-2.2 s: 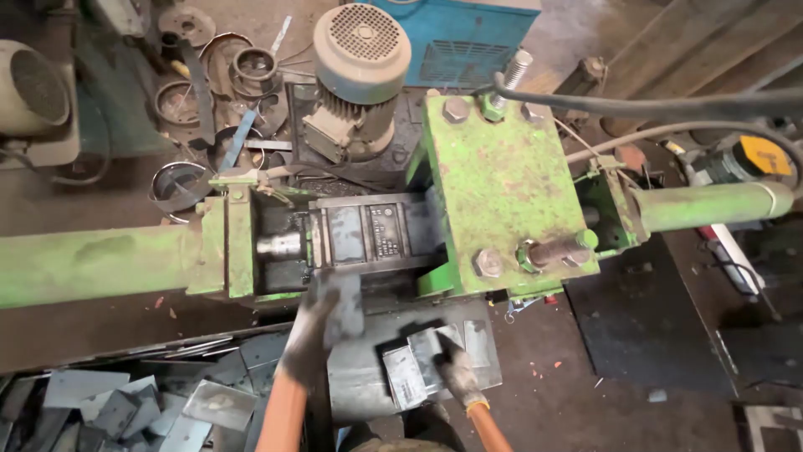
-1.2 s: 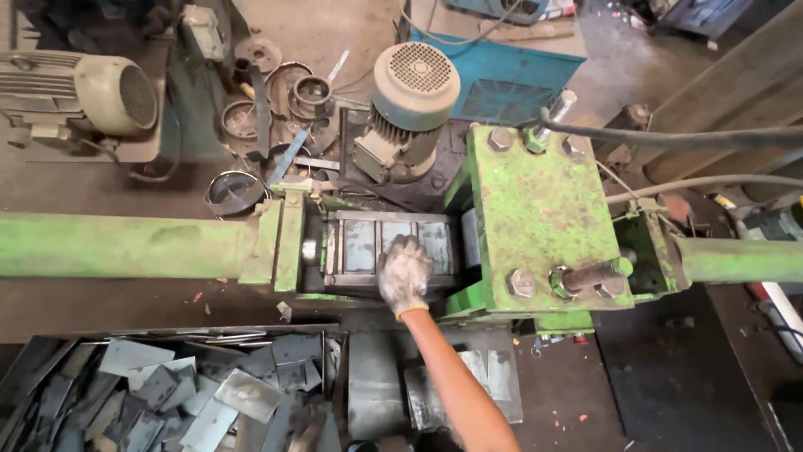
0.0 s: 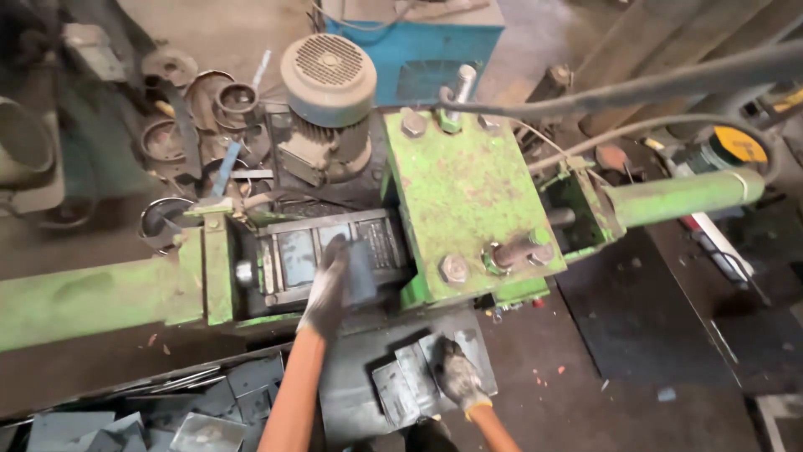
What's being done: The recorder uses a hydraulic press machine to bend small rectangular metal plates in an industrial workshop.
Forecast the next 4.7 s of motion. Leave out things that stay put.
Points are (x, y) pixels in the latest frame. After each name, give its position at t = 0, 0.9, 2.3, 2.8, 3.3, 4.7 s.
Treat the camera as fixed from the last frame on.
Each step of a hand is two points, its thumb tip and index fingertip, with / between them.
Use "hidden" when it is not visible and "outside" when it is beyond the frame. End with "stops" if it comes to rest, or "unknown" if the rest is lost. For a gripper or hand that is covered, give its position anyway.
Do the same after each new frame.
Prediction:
stack of small metal plates: (359, 272) (332, 415) hidden hidden outside outside
rectangular metal plate: (439, 355) (379, 243) (379, 243) (379, 243) hidden hidden
left hand: (343, 252)/(340, 237) (344, 431)/(335, 411) (396, 423)/(368, 401) unknown
right hand: (431, 361)/(438, 339) (370, 355)/(366, 342) (462, 347)/(464, 349) (526, 316)/(521, 314) (424, 392)/(416, 383) outside

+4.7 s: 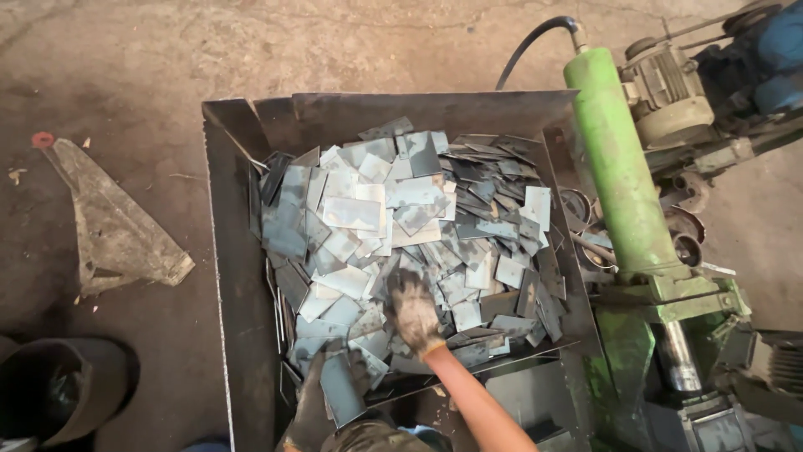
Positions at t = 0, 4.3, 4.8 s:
stack of small metal plates: (341, 389) outside hidden
left hand: (320, 348)/(353, 349) outside unknown
right hand: (386, 309)/(394, 274) outside outside

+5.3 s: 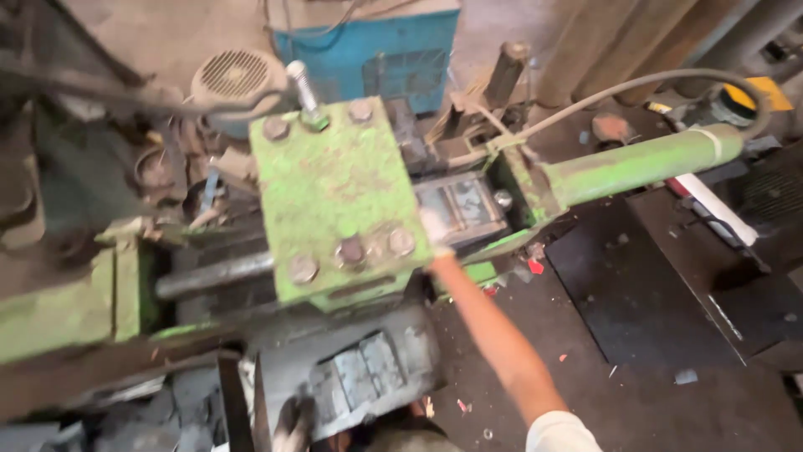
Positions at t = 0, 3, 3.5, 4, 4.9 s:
left hand: (314, 412)/(311, 395) outside outside outside outside

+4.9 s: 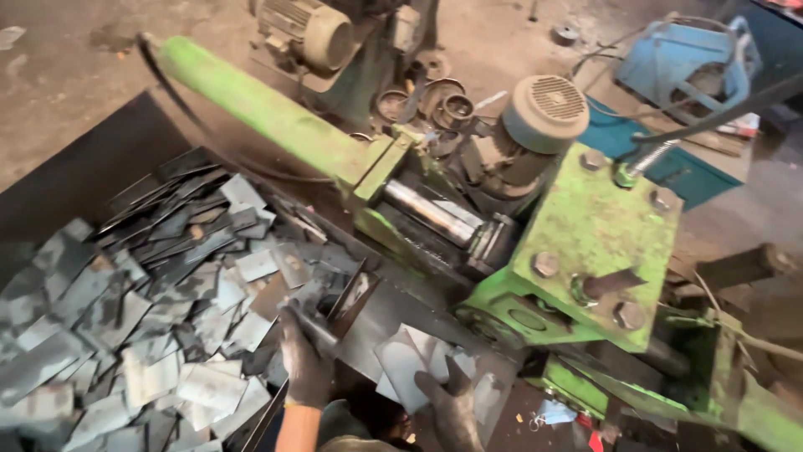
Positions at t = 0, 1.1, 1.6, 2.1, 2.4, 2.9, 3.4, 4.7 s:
bunch of grey metal plates: (311, 326) (359, 269) (342, 281) (360, 276) (401, 225) (375, 238) hidden (342, 331)
blue-grey metal plate: hidden hidden (470, 208) (462, 172) (462, 172) (462, 172) (442, 219) hidden
rectangular metal plate: hidden hidden hidden hidden hidden (486, 237) (486, 237) (445, 306)
rectangular metal plate: hidden hidden hidden (413, 353) (410, 356) (432, 207) stops
left hand: (323, 335)/(293, 309) (343, 254)/(376, 258) (323, 250)/(356, 262) (360, 255)/(375, 273) (408, 211)/(412, 205) (382, 225)/(386, 226) unknown
right hand: (418, 376)/(427, 350) (355, 314)/(360, 286) (471, 219)/(477, 215) (413, 352)/(431, 349) (410, 352)/(433, 346) (413, 219)/(421, 212) (450, 273)/(459, 265) (461, 322)/(463, 300)

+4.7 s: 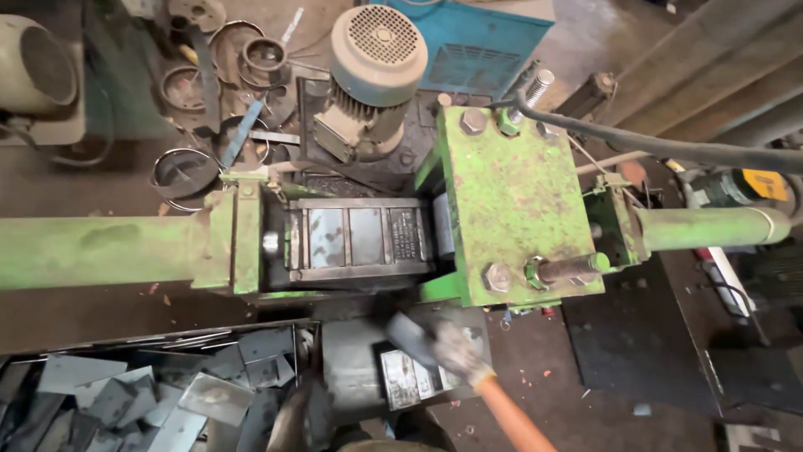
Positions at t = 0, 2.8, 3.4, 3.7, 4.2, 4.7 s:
bunch of grey metal plates: (319, 408) hidden outside outside outside outside
right hand: (429, 332)/(417, 308) (396, 356)/(393, 337) (253, 400)/(237, 380) outside/(237, 429) (242, 376)/(238, 356) (396, 365)/(400, 343)

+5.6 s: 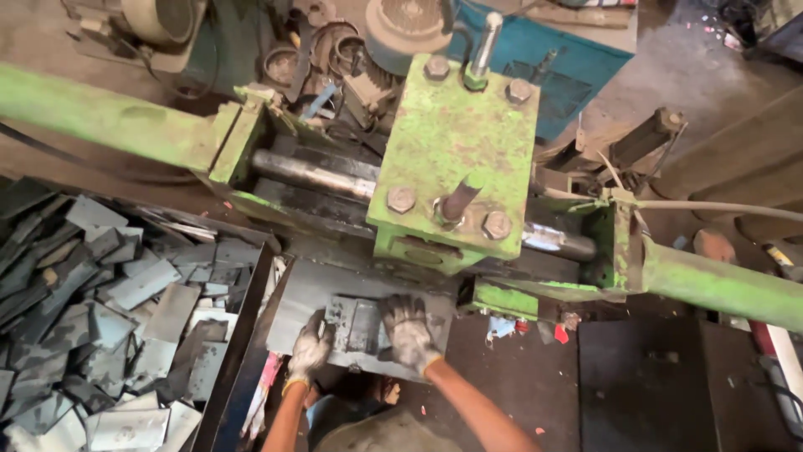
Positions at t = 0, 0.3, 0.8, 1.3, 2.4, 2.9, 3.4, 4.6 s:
bunch of grey metal plates: hidden hidden hidden (251, 373) (368, 324) (309, 346) (260, 364) hidden
dark metal plate: hidden hidden hidden hidden (542, 267) (548, 231) hidden hidden
right hand: (380, 363)/(383, 304) (349, 336)/(356, 321) (496, 225)/(506, 206) (539, 239)/(548, 243) (543, 280)/(557, 266) (519, 230)/(530, 219) (403, 329)/(412, 321) (502, 234)/(499, 239)

